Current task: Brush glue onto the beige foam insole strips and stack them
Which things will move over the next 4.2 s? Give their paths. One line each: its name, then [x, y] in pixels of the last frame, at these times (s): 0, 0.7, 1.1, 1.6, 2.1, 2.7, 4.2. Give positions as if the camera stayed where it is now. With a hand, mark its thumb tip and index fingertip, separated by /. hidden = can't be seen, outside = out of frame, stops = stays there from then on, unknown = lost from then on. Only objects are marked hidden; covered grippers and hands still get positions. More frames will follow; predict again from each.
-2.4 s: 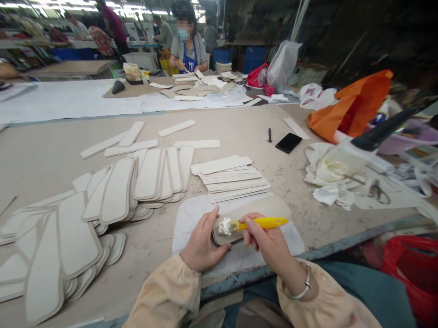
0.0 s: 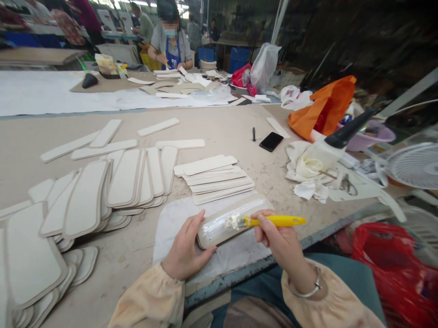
yellow glue brush: [266, 221] [277, 207] [254, 216] [297, 203] [293, 209] [249, 229] [308, 207]
right hand: [260, 215]/[252, 218] [268, 203]/[263, 209] [250, 210]/[246, 222] [289, 198]/[281, 203] [283, 204]/[280, 217] [243, 224]/[242, 241] [303, 202]/[294, 212]

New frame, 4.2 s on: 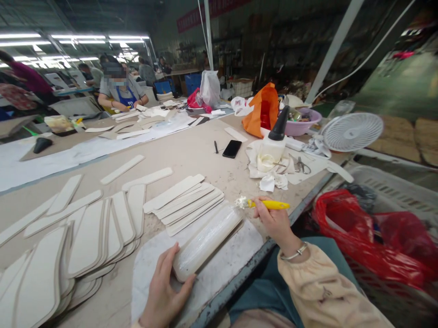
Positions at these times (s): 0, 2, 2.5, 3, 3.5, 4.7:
yellow glue brush: [262, 204] hidden hidden [273, 210] [249, 208] [242, 210]
off-white foam strip: [174, 192] [183, 179] [205, 207] [239, 252] [213, 233] [206, 240]
left hand: [190, 271]/[178, 245] [162, 195]/[162, 191] unknown

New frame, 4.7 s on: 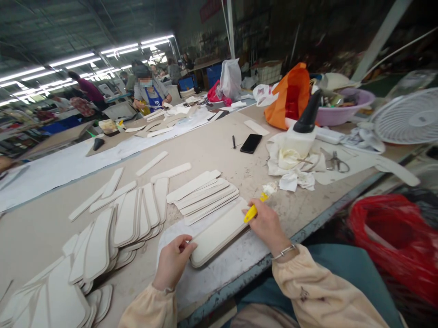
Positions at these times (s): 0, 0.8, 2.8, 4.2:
yellow glue brush: [256, 208] [261, 212] [294, 188] [295, 195]
beige rounded foam insole piece: [222, 241] [222, 241] [270, 247] [272, 255]
off-white foam strip: [219, 233] [220, 234] [267, 244] [270, 252]
left hand: [194, 242]/[193, 240] [196, 241]/[191, 241] [268, 275]/[266, 275] [271, 291]/[273, 277]
right hand: [248, 209]/[249, 206] [250, 215]/[250, 213] [272, 192]/[284, 193] [272, 197]/[284, 198]

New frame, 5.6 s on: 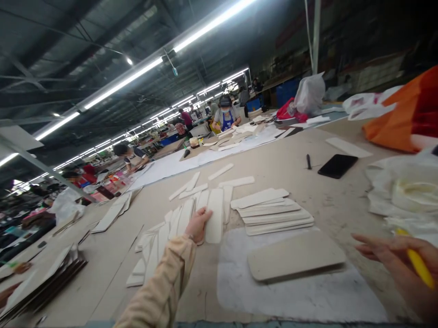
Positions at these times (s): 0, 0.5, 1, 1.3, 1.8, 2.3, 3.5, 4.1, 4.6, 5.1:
yellow glue brush: hidden [384, 260] [357, 268] [286, 255] [313, 246] [315, 257] [306, 266] [339, 242] [291, 284] [328, 263]
beige rounded foam insole piece: [215, 216] [201, 208] stops
off-white foam strip: [215, 214] [201, 207] stops
left hand: [215, 208]/[217, 210] [211, 207]/[207, 202] [265, 280]/[254, 244] [264, 279]/[251, 241] [262, 276]/[249, 238] [264, 278]/[251, 240] stops

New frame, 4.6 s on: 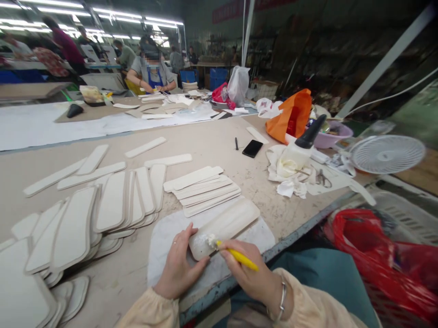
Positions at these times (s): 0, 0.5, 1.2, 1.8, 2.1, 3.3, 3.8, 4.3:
yellow glue brush: [233, 254] [256, 224] [271, 224] [293, 217] [295, 216] [281, 217] [283, 214] [267, 212]
off-white foam strip: [192, 178] [192, 178] [192, 178] [192, 178] [198, 175] [162, 172] [169, 165] [188, 210]
left hand: [203, 255]/[192, 225] [204, 255]/[193, 226] [201, 254]/[194, 228] [183, 187]/[181, 183] [186, 185]/[184, 182] [145, 185]/[143, 194] [147, 164]/[145, 170] [174, 170]/[174, 176]
right hand: [224, 254]/[217, 252] [248, 219]/[245, 227] [264, 221]/[257, 222] [287, 212]/[277, 211] [289, 210]/[280, 209] [274, 212]/[269, 207] [275, 213]/[271, 207] [255, 214]/[258, 213]

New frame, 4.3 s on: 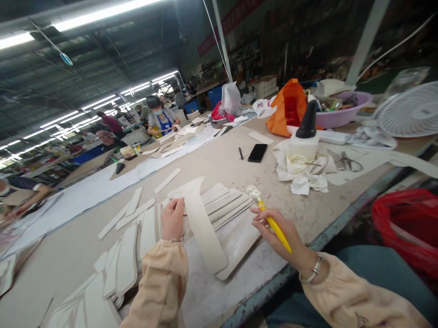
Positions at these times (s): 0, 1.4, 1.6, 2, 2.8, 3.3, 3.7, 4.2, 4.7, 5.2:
yellow glue brush: [270, 220] [260, 199] [275, 207] [278, 209] [273, 214] [269, 217] [273, 210] [275, 211] [274, 208] [269, 208]
off-white foam strip: [204, 230] [230, 233] [241, 240] [245, 237] [243, 239] [241, 240] [239, 243] stops
left hand: [182, 199]/[185, 203] [204, 252]/[208, 256] [216, 257]/[220, 265] [201, 248]/[205, 245] [218, 271]/[210, 256] [219, 269]/[211, 256] [221, 266]/[211, 255] stops
right hand: [258, 224]/[260, 222] [249, 203]/[256, 198] [264, 207]/[272, 206] [262, 212]/[275, 208] [257, 217]/[269, 213] [255, 219]/[265, 216] [260, 215]/[266, 207] [265, 215]/[270, 210] [264, 215]/[268, 208] [264, 216]/[265, 209]

